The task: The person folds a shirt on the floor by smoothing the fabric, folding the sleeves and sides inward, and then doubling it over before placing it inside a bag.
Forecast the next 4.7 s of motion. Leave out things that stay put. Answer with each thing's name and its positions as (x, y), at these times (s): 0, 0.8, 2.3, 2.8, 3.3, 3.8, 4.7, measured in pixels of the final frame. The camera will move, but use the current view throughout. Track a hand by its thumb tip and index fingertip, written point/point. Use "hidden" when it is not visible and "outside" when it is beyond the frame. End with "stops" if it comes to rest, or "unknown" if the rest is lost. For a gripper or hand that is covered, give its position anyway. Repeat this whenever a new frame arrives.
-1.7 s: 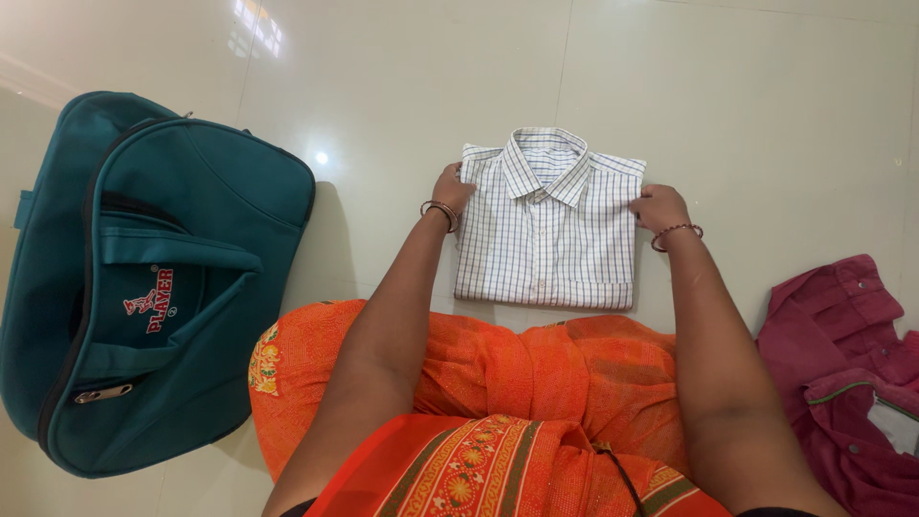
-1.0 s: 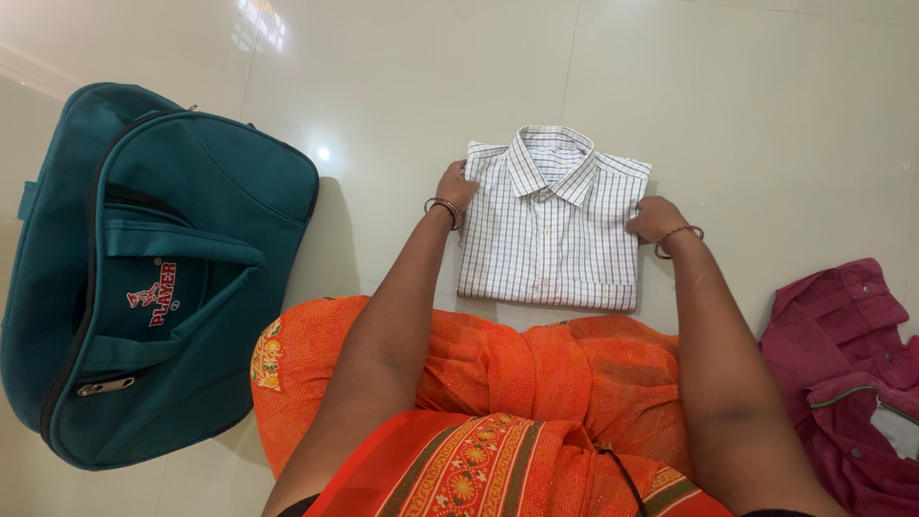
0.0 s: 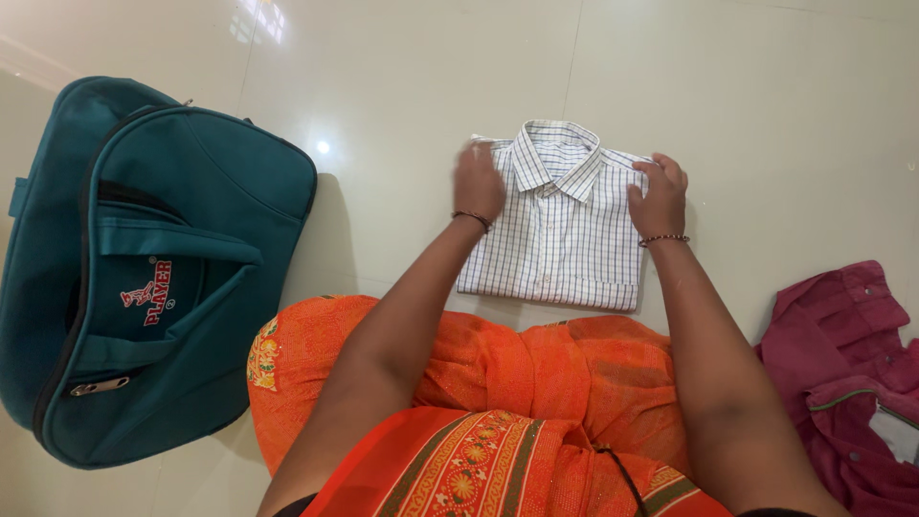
white checked shirt: (554, 221) (557, 222) (557, 222) (560, 216) (558, 204) (565, 200) (568, 183)
left hand: (497, 173)/(495, 149) (521, 224)/(540, 209) (555, 259)/(560, 218) (550, 257)/(557, 215) (529, 186)/(500, 145) (524, 171)/(502, 135) (509, 204)/(494, 169)
right hand: (630, 189)/(636, 168) (567, 236)/(561, 214) (605, 187)/(635, 156) (554, 215)/(556, 185) (556, 204)/(559, 174) (560, 200)/(563, 172) (563, 181)/(570, 155)

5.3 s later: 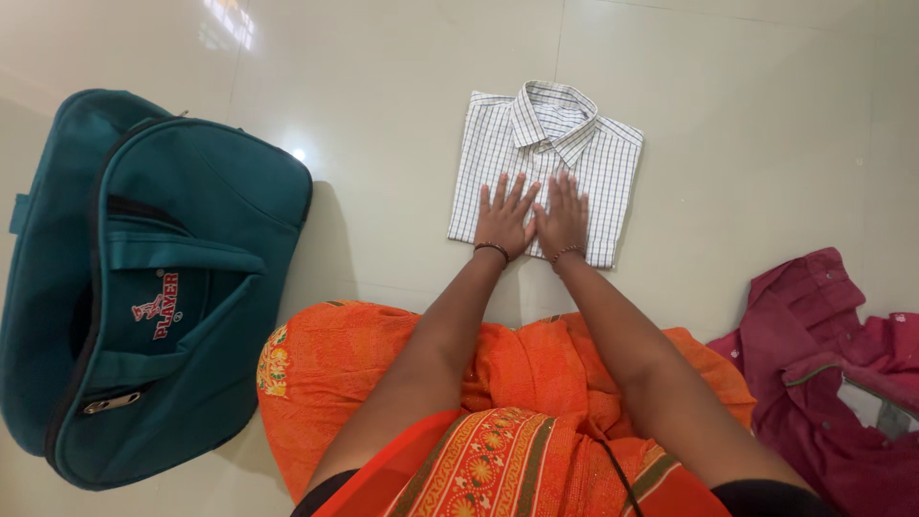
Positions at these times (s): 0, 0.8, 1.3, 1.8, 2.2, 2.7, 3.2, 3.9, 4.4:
white checked shirt: (546, 177) (549, 181) (524, 231) (527, 226) (534, 218) (529, 210) (532, 193) stops
left hand: (536, 218)/(537, 183) (538, 227)/(536, 191) (538, 295)/(535, 249) (538, 292)/(525, 238) (543, 284)/(531, 238) (536, 282)/(531, 236) (520, 210)/(507, 190) (459, 142)/(452, 145) (465, 148)/(450, 127)
right hand: (537, 206)/(554, 178) (581, 205)/(598, 183) (542, 254)/(543, 236) (526, 238)/(526, 206) (579, 210)/(582, 193) (576, 167)/(597, 139) (541, 188)/(567, 161) (615, 148)/(623, 145) (617, 144)/(632, 126)

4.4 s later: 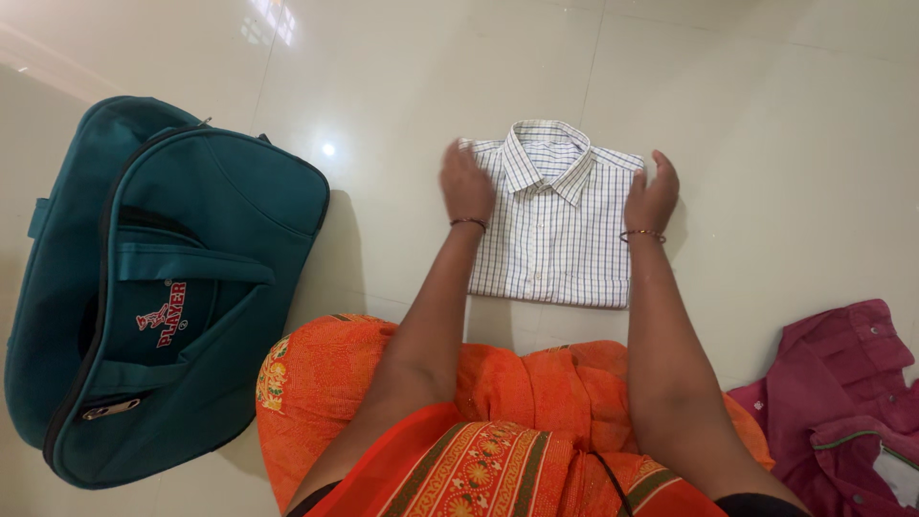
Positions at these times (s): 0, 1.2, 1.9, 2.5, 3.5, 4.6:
white checked shirt: (547, 220) (546, 219) (548, 221) (542, 233) (540, 262) (547, 265)
left hand: (481, 169)/(468, 147) (529, 217)/(506, 183) (490, 209)/(474, 174) (531, 331)/(551, 282) (465, 268)/(445, 253) (494, 277)/(481, 251)
right hand: (636, 172)/(652, 155) (565, 201)/(604, 179) (543, 232)/(563, 202) (561, 323)/(560, 276) (602, 277)/(616, 269) (592, 289)/(590, 272)

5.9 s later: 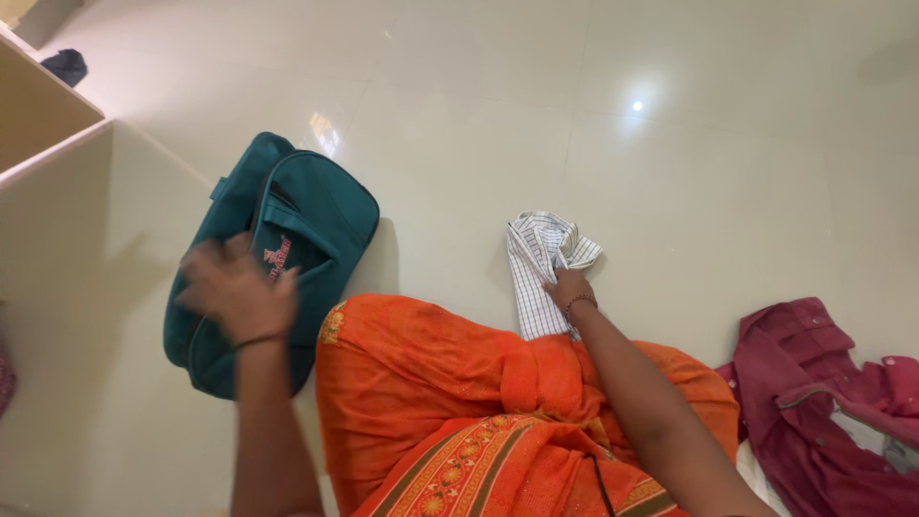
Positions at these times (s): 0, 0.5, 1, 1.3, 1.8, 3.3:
white checked shirt: (547, 270) (547, 269) (552, 267) (566, 259) (616, 260) (501, 201)
teal duffel bag: (273, 261) (305, 238) (400, 180) (465, 193) (483, 193) (497, 191)
left hand: (304, 279)/(253, 243) (279, 281)/(256, 275) (453, 192)/(437, 178) (510, 219)/(497, 218) (443, 206)/(447, 170) (431, 210)/(427, 172)
right hand: (544, 286)/(556, 281) (545, 285)/(556, 276) (551, 284)/(559, 280) (572, 265)/(580, 264) (622, 255)/(633, 255) (516, 179)/(528, 176)

